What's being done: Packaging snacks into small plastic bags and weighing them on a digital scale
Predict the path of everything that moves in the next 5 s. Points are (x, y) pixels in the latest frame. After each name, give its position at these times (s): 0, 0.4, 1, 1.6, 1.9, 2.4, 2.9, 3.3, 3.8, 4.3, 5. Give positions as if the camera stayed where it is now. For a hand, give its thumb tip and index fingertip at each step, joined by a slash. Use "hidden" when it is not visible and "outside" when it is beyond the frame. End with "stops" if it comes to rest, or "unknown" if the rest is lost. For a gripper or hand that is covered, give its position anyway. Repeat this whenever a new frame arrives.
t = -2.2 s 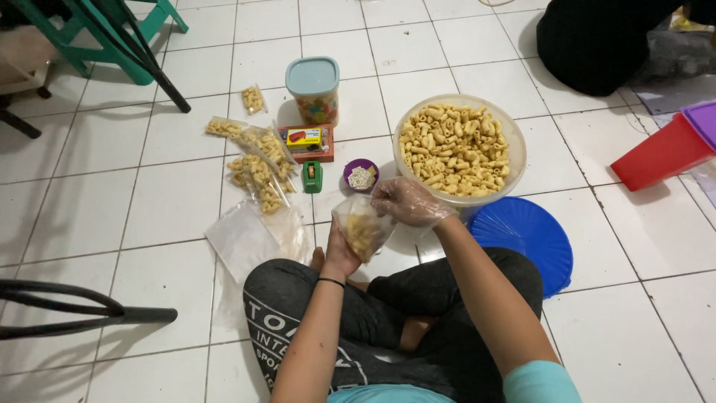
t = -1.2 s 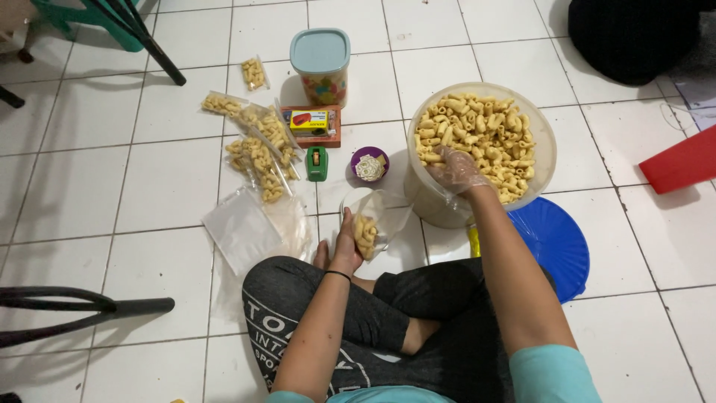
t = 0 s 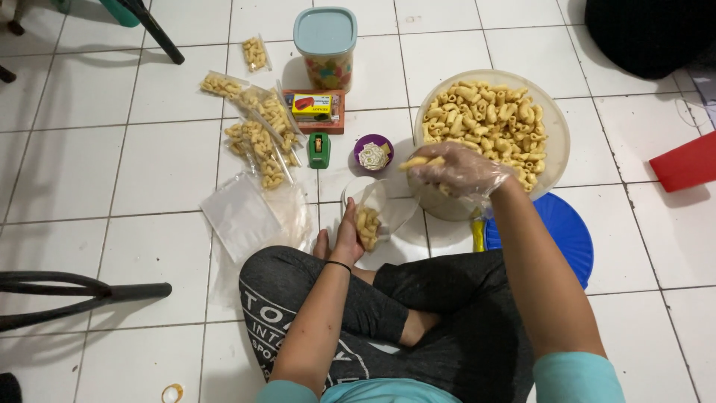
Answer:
small clear plastic bag of snacks: (371, 223) (372, 220) (374, 221) (374, 217) (373, 217) (364, 216) (358, 209) (360, 213) (326, 187) (339, 193) (352, 203)
handful of yellow macaroni snacks: (425, 163) (409, 181) (408, 184) hidden hidden hidden hidden hidden hidden hidden hidden
left hand: (348, 191)/(374, 210) (350, 190)/(370, 210) (353, 190)/(374, 211) (355, 191)/(382, 205) (354, 192)/(380, 201) (347, 192)/(374, 205) (320, 213)/(356, 205) (341, 196)/(364, 197) (294, 171)/(322, 169) (308, 181)/(334, 177) (321, 181)/(348, 182)
right hand: (414, 173)/(408, 169) (393, 191)/(388, 188) (397, 192)/(393, 191) (394, 186)/(393, 178) (395, 179)/(399, 175) (445, 150)/(458, 131) (347, 248)/(345, 245) (376, 270)/(381, 256) (386, 243)/(388, 233) (380, 245)/(374, 237) (383, 238)/(385, 234)

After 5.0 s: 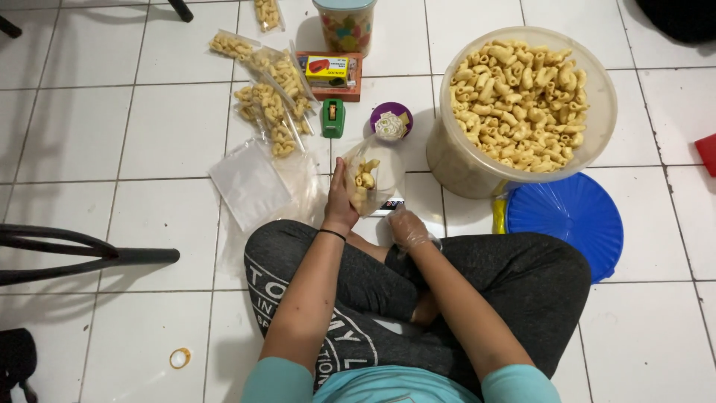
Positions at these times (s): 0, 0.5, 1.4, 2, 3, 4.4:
small clear plastic bag of snacks: (368, 179) (381, 189) (385, 205) (384, 196) (387, 197) (390, 198)
handful of yellow macaroni snacks: hidden hidden hidden hidden (477, 115) (414, 172)
left hand: (336, 154)/(365, 156) (354, 157)/(382, 169) (359, 169)/(390, 174) (361, 174)/(384, 177) (357, 167)/(378, 182) (367, 164)/(397, 173)
right hand: (397, 219)/(399, 214) (409, 172)/(412, 153) (392, 181)/(397, 184) (455, 133)/(461, 125) (453, 123)/(450, 113) (408, 189)/(407, 175)

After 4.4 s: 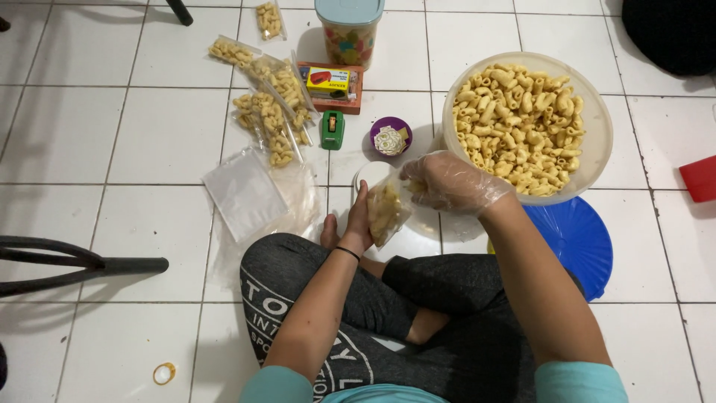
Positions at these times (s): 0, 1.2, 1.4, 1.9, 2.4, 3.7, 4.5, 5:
small clear plastic bag of snacks: (387, 209) (386, 208) (387, 209) (386, 210) (387, 206) (386, 207) (385, 199) (364, 201)
handful of yellow macaroni snacks: hidden hidden hidden (481, 130) (412, 171) hidden hidden hidden
left hand: (366, 175)/(395, 184) (360, 178)/(390, 189) (360, 178)/(391, 189) (362, 179)/(392, 188) (366, 177)/(390, 185) (364, 176)/(395, 186) (358, 173)/(388, 177) (348, 175)/(376, 185)
right hand: (409, 202)/(408, 188) (471, 164)/(478, 149) (475, 152)/(485, 138) (465, 138)/(457, 125) (397, 179)/(397, 162) (482, 144)/(478, 129) (456, 193)/(450, 193) (413, 207)/(417, 215)

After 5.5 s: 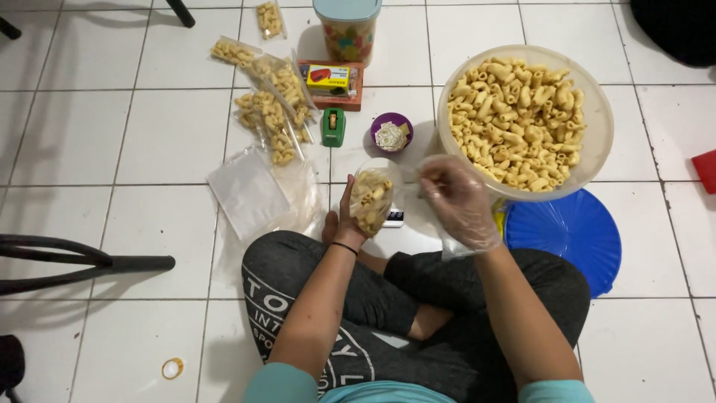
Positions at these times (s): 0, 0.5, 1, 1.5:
right hand: (421, 182)/(420, 168) (394, 197)/(395, 199) (402, 223)/(399, 214) (385, 216)/(402, 182)

